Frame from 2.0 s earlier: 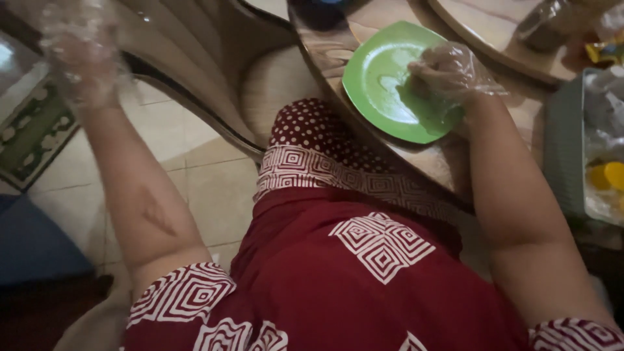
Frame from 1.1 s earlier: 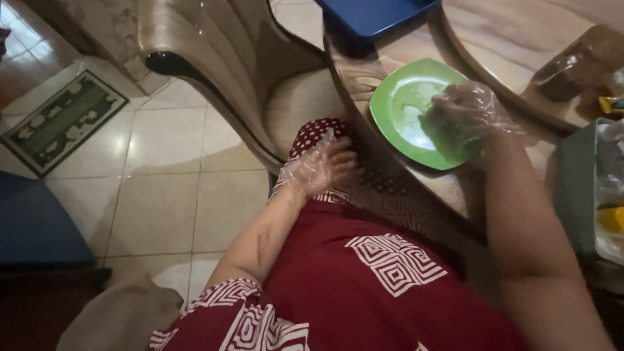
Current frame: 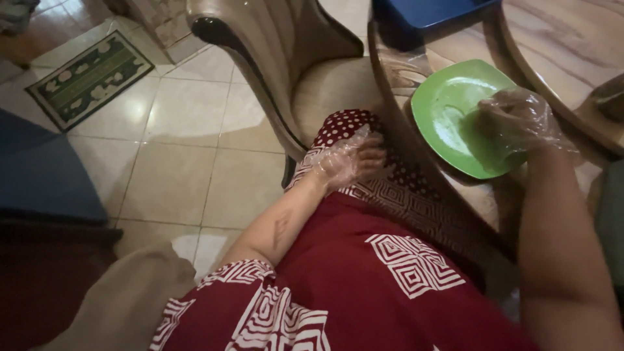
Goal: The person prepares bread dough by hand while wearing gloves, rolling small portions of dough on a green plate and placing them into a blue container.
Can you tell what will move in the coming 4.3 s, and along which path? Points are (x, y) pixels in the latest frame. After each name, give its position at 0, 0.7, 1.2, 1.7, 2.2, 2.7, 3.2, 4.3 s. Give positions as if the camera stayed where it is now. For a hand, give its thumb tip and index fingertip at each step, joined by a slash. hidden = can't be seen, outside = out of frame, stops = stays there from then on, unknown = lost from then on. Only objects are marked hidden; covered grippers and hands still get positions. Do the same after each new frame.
right hand: (496, 101)/(523, 118) (497, 100)/(517, 118) (484, 102)/(488, 109) (489, 99)/(490, 109) (486, 100)/(488, 111) (481, 102)/(484, 110) (482, 101)/(484, 113) (487, 99)/(488, 108)

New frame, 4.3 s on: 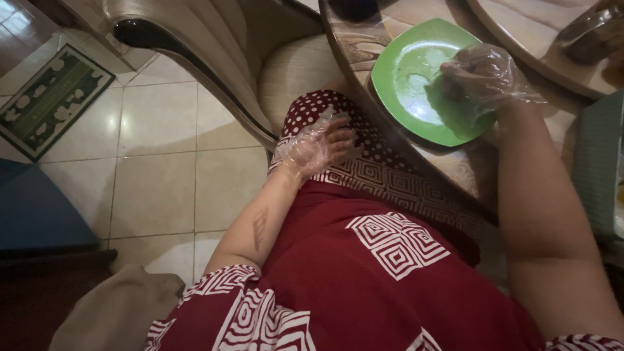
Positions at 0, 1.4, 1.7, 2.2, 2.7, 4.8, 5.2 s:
right hand: (452, 61)/(453, 70) (479, 62)/(481, 44) (473, 49)/(470, 61) (434, 101)/(440, 72) (441, 73)/(446, 73) (436, 80)/(449, 82) (443, 65)/(446, 80)

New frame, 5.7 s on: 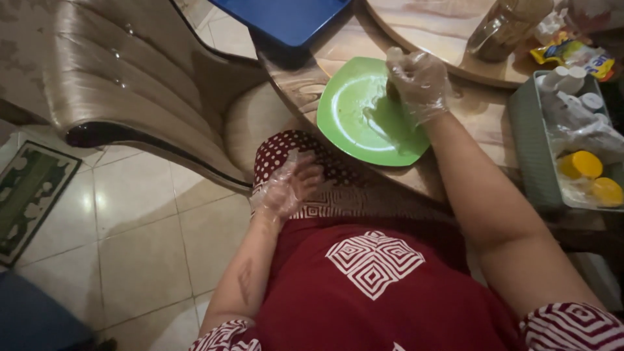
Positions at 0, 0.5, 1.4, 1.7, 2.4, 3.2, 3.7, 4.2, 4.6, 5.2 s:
brown dough ball: (395, 89) (398, 103) (393, 98) (391, 96) (382, 115) hidden hidden hidden hidden (386, 111)
right hand: (394, 56)/(394, 79) (389, 72)/(392, 81) (372, 104)/(378, 112) (384, 80)/(383, 97) (373, 112)/(379, 105) (366, 106)/(383, 110) (376, 116)/(388, 106) (368, 112)/(378, 104) (378, 102)/(383, 106) (371, 103)/(382, 106)

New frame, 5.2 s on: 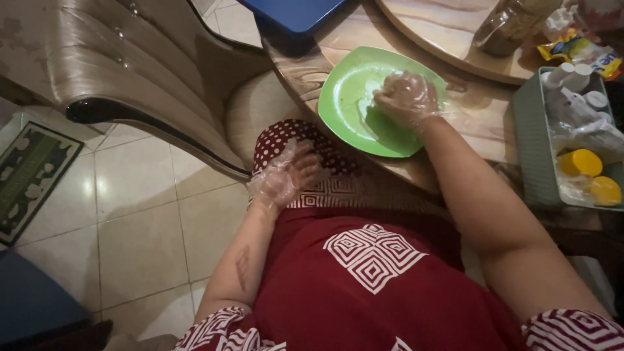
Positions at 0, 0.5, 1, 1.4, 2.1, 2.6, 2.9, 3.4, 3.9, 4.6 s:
brown dough ball: (389, 105) (389, 87) (387, 95) (377, 98) (386, 103) (392, 106) stops
left hand: (290, 154)/(309, 146) (293, 152)/(311, 149) (291, 152)/(310, 148) (292, 158)/(311, 148) (295, 152)/(314, 146) (303, 154)/(320, 146) (310, 160)/(325, 150) (320, 158)/(335, 151) (306, 155)/(323, 149) (292, 165)/(317, 146)
right hand: (374, 97)/(385, 100) (392, 66)/(403, 88) (386, 82)/(386, 81) (373, 93)/(370, 81) (367, 98)/(393, 96) (372, 94)/(383, 89) (386, 83)/(393, 84) (390, 81)/(399, 81) (386, 84)/(398, 79) (379, 111)/(403, 112)

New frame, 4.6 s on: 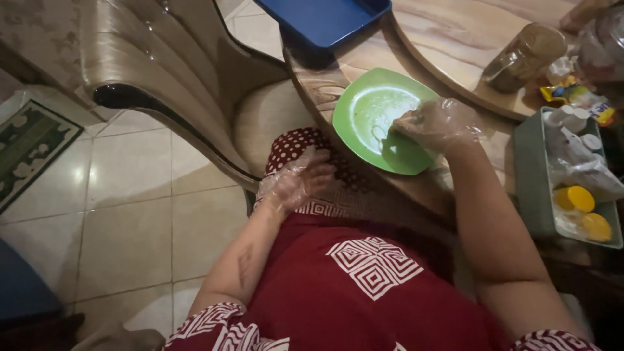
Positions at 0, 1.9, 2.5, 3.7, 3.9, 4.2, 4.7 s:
brown dough ball: (406, 130) (416, 108) (412, 114) (404, 117) (402, 111) (407, 113) (399, 122)
left hand: (300, 172)/(326, 156) (304, 159)/(323, 158) (305, 163)/(324, 157) (309, 159)/(327, 158) (306, 159)/(325, 157) (306, 159)/(323, 157) (290, 139)/(296, 134)
right hand: (391, 129)/(412, 133) (414, 90)/(415, 98) (413, 90)/(410, 92) (458, 116)/(420, 86) (398, 103)/(398, 89) (404, 99)/(405, 84) (392, 117)/(399, 104)

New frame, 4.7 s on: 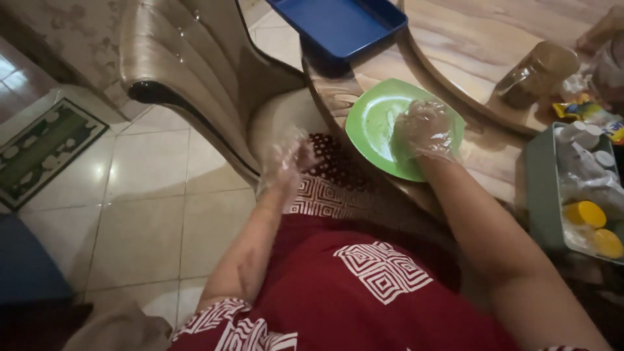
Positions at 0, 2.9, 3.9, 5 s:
brown dough ball: (407, 130) hidden (408, 113) (418, 118)
left hand: (299, 139)/(306, 135) (550, 20)/(538, 15) (399, 86)/(406, 92) (388, 85)/(428, 87)
right hand: (400, 124)/(407, 113) (428, 124)/(434, 107) (461, 93)/(455, 85) (424, 101)/(425, 111)

